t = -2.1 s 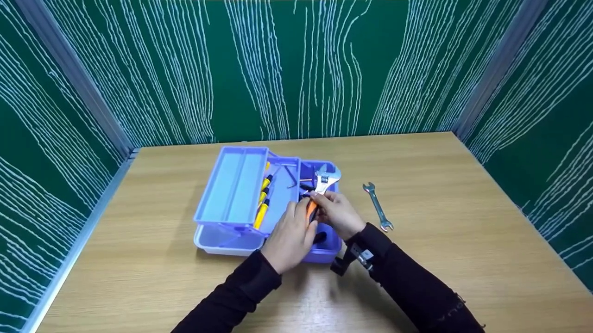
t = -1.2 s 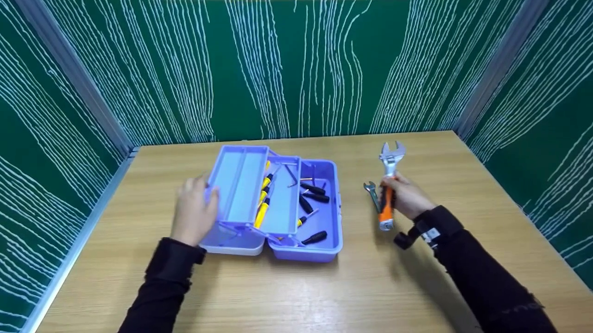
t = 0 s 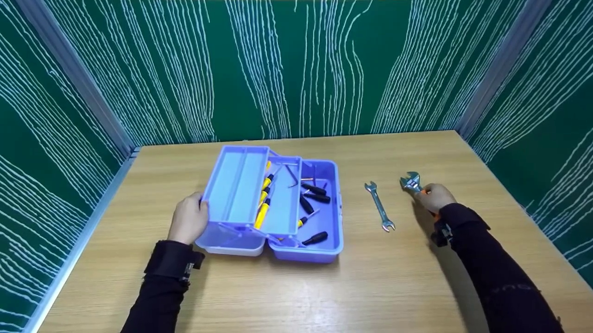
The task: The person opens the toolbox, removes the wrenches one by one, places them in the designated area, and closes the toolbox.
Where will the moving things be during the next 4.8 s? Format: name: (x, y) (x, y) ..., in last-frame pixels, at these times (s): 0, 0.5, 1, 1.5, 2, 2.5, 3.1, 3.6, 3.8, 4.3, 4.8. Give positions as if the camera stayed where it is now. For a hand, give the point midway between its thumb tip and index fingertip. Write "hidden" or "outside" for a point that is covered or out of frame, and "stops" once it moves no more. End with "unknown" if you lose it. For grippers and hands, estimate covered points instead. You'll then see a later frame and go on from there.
adjustable wrench with orange handle: (426, 199) (422, 201) (418, 204) stops
left hand: (218, 195) (219, 196) (219, 195) (219, 195) (219, 195) (219, 198) (215, 194) (212, 215) (221, 222) (219, 222) (217, 208)
right hand: (431, 193) (431, 199) (429, 207) (427, 208) (397, 174) (356, 186) (347, 196) stops

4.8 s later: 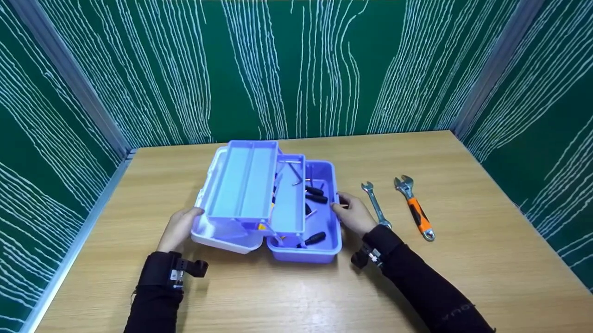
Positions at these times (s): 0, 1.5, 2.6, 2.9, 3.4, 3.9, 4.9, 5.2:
purple toolbox with white lid: (276, 203) (294, 198) (301, 201) stops
left hand: (214, 210) (277, 177) (342, 212) (346, 218) stops
right hand: (343, 197) (345, 195) (346, 196) (347, 196) (349, 196) (344, 205) (357, 192) (351, 189)

